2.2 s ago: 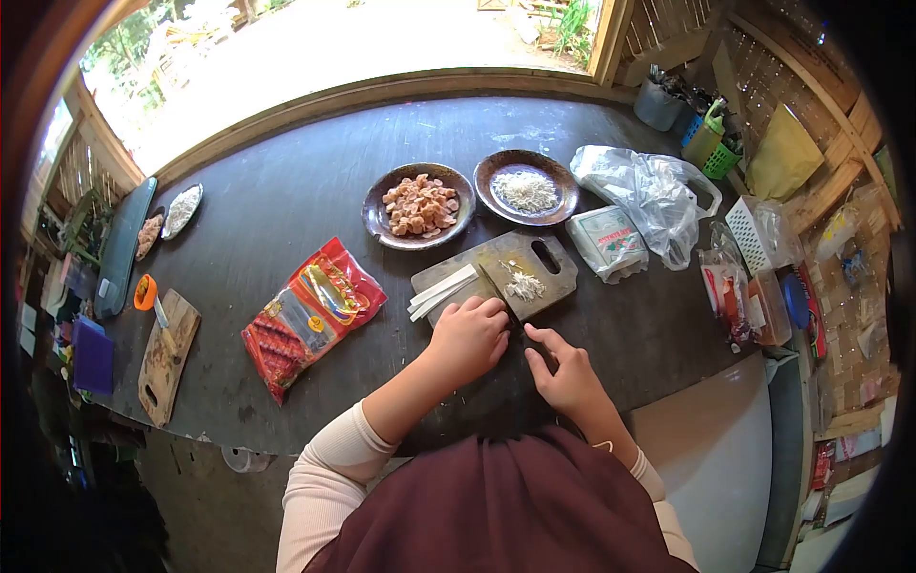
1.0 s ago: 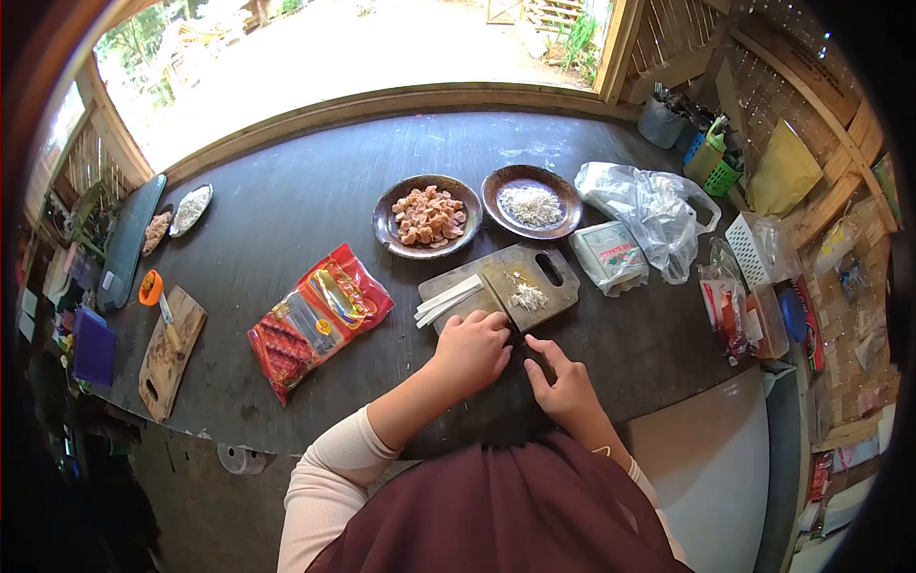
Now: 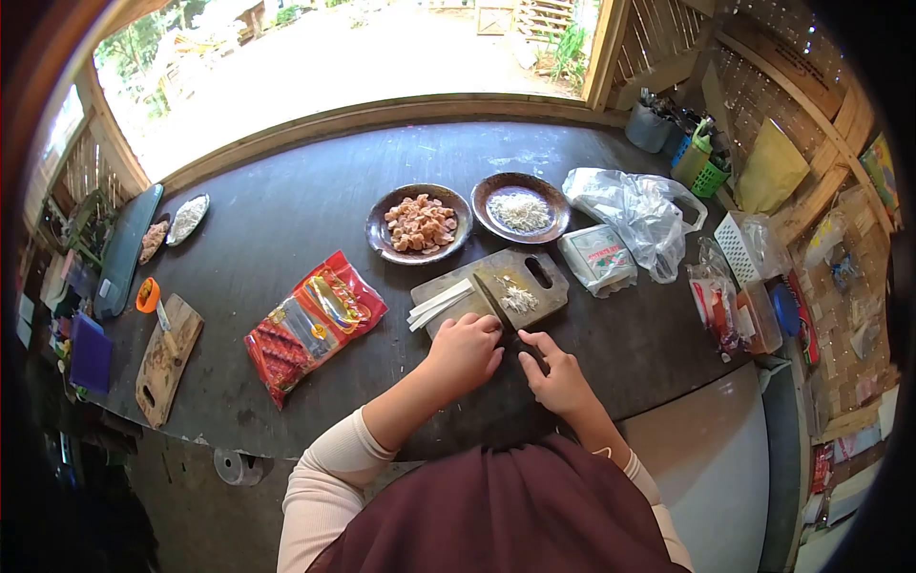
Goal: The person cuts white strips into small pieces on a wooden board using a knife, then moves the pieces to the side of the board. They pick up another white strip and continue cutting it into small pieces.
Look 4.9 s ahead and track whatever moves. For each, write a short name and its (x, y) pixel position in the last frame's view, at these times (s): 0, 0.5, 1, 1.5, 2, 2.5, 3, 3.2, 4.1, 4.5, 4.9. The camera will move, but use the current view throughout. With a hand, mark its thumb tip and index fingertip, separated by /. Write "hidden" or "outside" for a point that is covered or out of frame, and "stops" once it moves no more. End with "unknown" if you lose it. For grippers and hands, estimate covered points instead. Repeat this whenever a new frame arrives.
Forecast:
black kitchen knife: (508, 324) (510, 330) (515, 338) (512, 330) (512, 327) (511, 330) (507, 324) (516, 336) (516, 335) (516, 337) (519, 343)
right hand: (523, 355)/(522, 331) (523, 363)/(524, 339) (528, 370)/(528, 345) (526, 366)/(525, 340) (525, 357)/(525, 333) (523, 361)/(524, 333) (523, 356)/(521, 331) (530, 367)/(528, 344) (530, 368)/(530, 344) (531, 371)/(530, 348) (532, 378)/(531, 355)

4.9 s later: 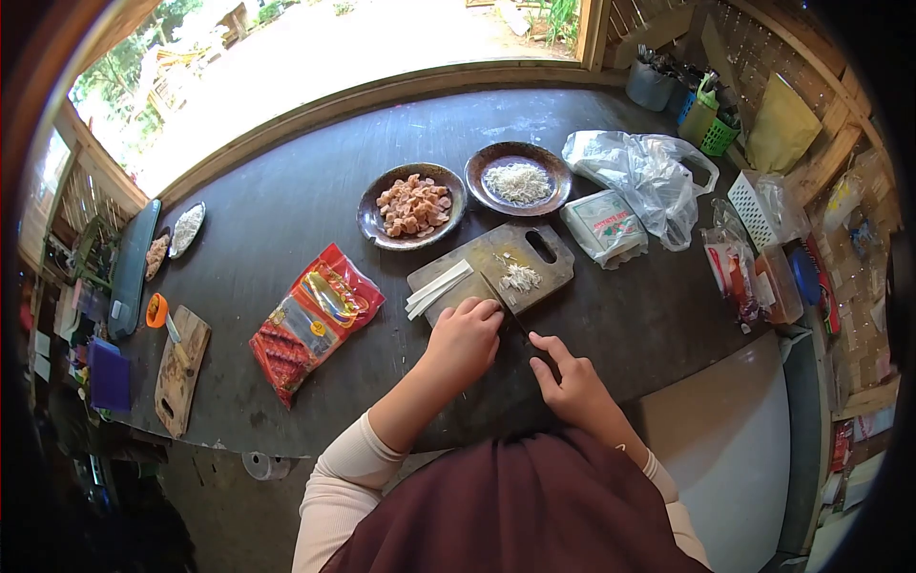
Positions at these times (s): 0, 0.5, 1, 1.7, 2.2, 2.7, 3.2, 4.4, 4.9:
black kitchen knife: (521, 327) (513, 319) (535, 349) (527, 343) (522, 334) (523, 331) (523, 331) (521, 323) (524, 334)
right hand: (536, 363)/(534, 338) (530, 354)/(527, 329) (554, 384)/(550, 357) (543, 381)/(543, 353) (539, 371)/(536, 343) (541, 367)/(539, 340) (537, 370)/(536, 343) (536, 362)/(537, 335) (540, 371)/(539, 345)

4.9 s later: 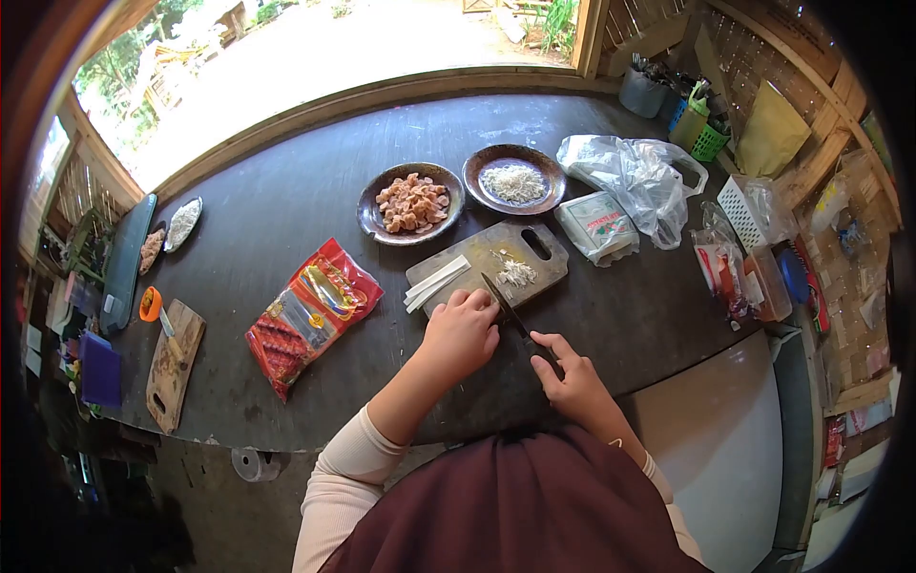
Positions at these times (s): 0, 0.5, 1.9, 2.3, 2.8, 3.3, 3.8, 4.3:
black kitchen knife: (521, 325) (518, 321) (519, 327) (517, 322) (521, 329) (543, 337) (532, 291) (541, 323)
right hand: (537, 361)/(536, 337) (535, 357)/(533, 334) (533, 364)/(532, 339) (531, 359)/(529, 333) (538, 363)/(536, 337) (566, 361)/(556, 339) (563, 314)/(551, 296) (568, 336)/(554, 321)

